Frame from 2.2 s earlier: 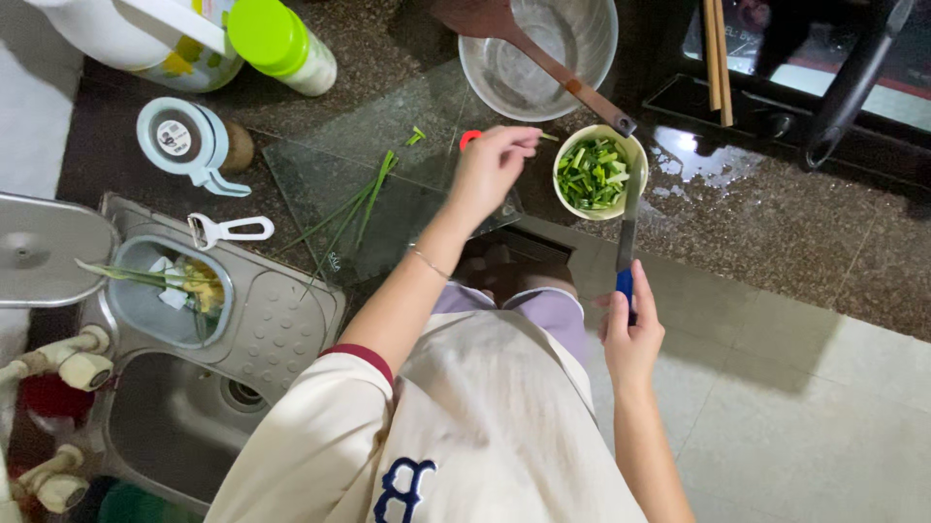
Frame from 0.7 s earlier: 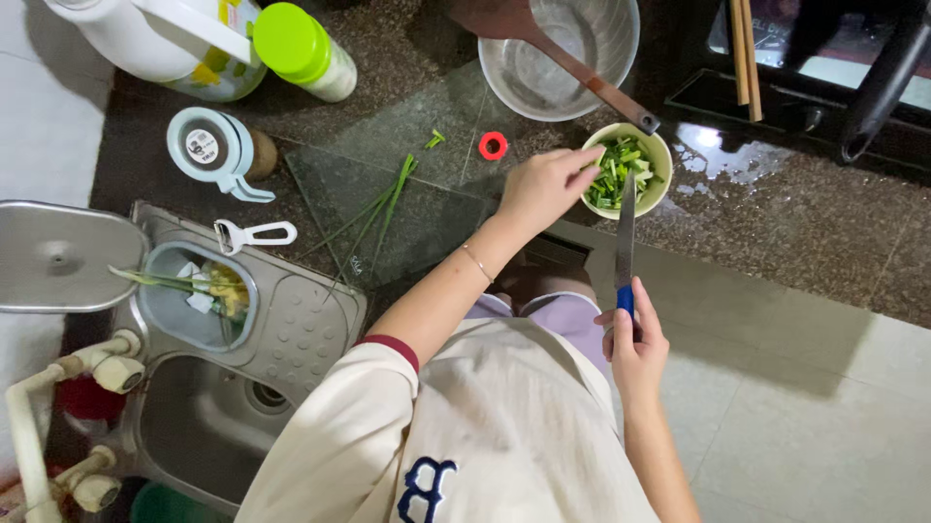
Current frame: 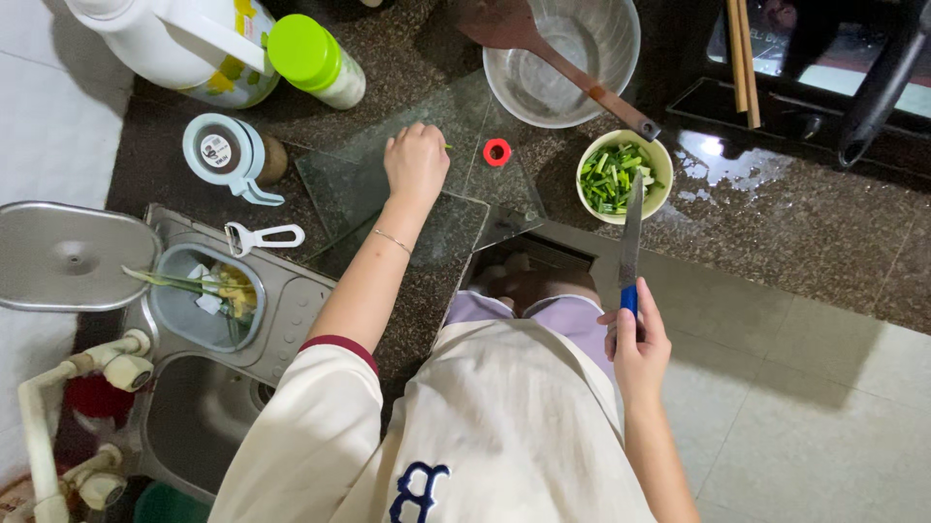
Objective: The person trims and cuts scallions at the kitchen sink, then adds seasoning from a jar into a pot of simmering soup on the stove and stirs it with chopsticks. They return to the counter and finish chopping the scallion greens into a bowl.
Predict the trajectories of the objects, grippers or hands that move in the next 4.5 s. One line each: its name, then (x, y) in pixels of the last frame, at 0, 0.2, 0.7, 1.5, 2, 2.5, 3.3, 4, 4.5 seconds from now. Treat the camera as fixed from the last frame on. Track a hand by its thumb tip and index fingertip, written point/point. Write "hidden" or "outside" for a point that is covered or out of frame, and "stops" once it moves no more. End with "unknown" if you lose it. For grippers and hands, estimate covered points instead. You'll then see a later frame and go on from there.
blue-handled knife: (630, 254) (642, 255) (645, 236) (523, 202) (492, 203) (475, 191) (453, 162) (467, 199) (448, 180)
bunch of scallion greens: (391, 209) (391, 209) (391, 209) (391, 195) (405, 186) (403, 188) (406, 190) (399, 188) (397, 190)
left hand: (440, 143)/(437, 142) (451, 144)/(453, 145) (615, 170)/(624, 159) (432, 176)/(424, 162) (446, 173)/(442, 159) (446, 167)/(440, 163) (447, 166)/(441, 163) (443, 178)/(434, 166) (440, 175)/(433, 173)
right hand: (625, 312)/(641, 281) (633, 313)/(649, 282) (638, 296)/(655, 263) (540, 253)/(541, 219) (513, 241)/(504, 210) (505, 234)/(495, 206) (479, 204)/(471, 170) (497, 249)/(486, 215) (472, 222)/(461, 188)

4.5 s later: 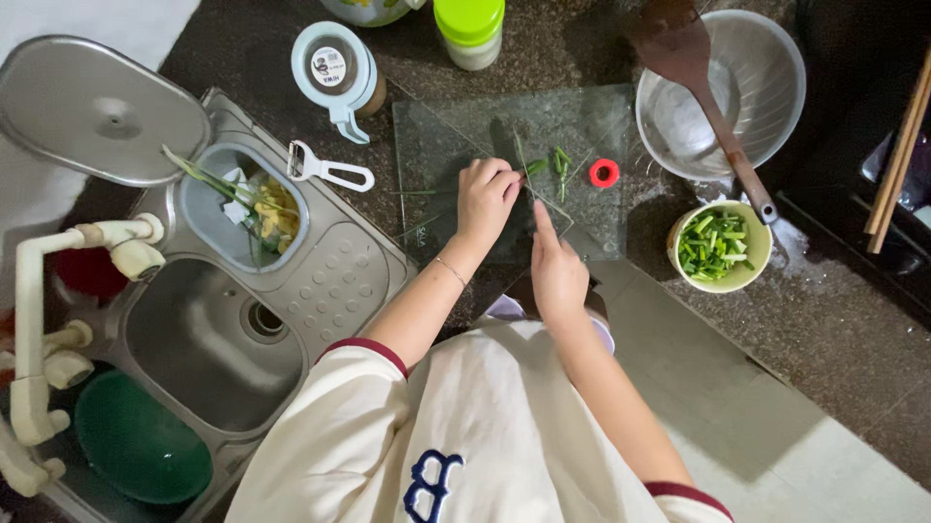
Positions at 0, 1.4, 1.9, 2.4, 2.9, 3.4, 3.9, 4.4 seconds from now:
blue-handled knife: (528, 186) (553, 185) (528, 218) (544, 180) (509, 194) (508, 215) (506, 170) (516, 214)
bunch of scallion greens: (483, 183) (478, 182) (484, 182) (480, 186) (472, 189) (470, 192) (460, 192) (473, 185)
left hand: (522, 178)/(519, 176) (517, 178)/(514, 171) (509, 186)/(506, 178) (513, 189)/(507, 171) (495, 188)/(492, 184) (486, 202)/(480, 185) (485, 189)/(480, 185) (490, 187)/(484, 176)
right hand: (536, 235)/(539, 200) (559, 238)/(567, 202) (536, 271)/(540, 233) (547, 234)/(556, 196) (519, 245)/(520, 206) (521, 270)/(522, 231) (513, 217)/(517, 177) (528, 268)/(529, 230)

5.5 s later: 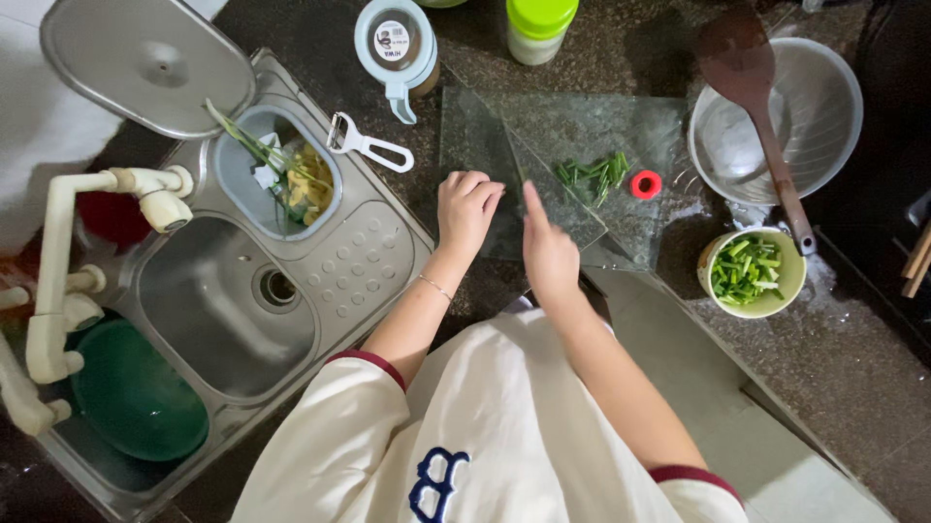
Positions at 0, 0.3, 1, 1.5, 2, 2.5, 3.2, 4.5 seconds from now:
blue-handled knife: (521, 174) (528, 196) (505, 222) (520, 187) (604, 217) (582, 237) (580, 231) (584, 204)
bunch of scallion greens: (487, 192) (484, 192) (471, 202) (595, 172) (595, 172) (595, 172) (595, 172) (562, 177)
left hand: (503, 191)/(502, 185) (493, 198)/(487, 181) (478, 203)/(473, 195) (480, 199)/(475, 195) (494, 189)/(502, 176) (508, 195)/(506, 166) (461, 191)/(459, 173) (490, 198)/(490, 156)
right hand: (525, 215)/(531, 176) (534, 247)/(538, 204) (518, 269)/(516, 231) (530, 236)/(536, 198) (600, 269)/(614, 236) (586, 287)/(596, 254) (584, 281)/(594, 247) (593, 247)/(599, 216)

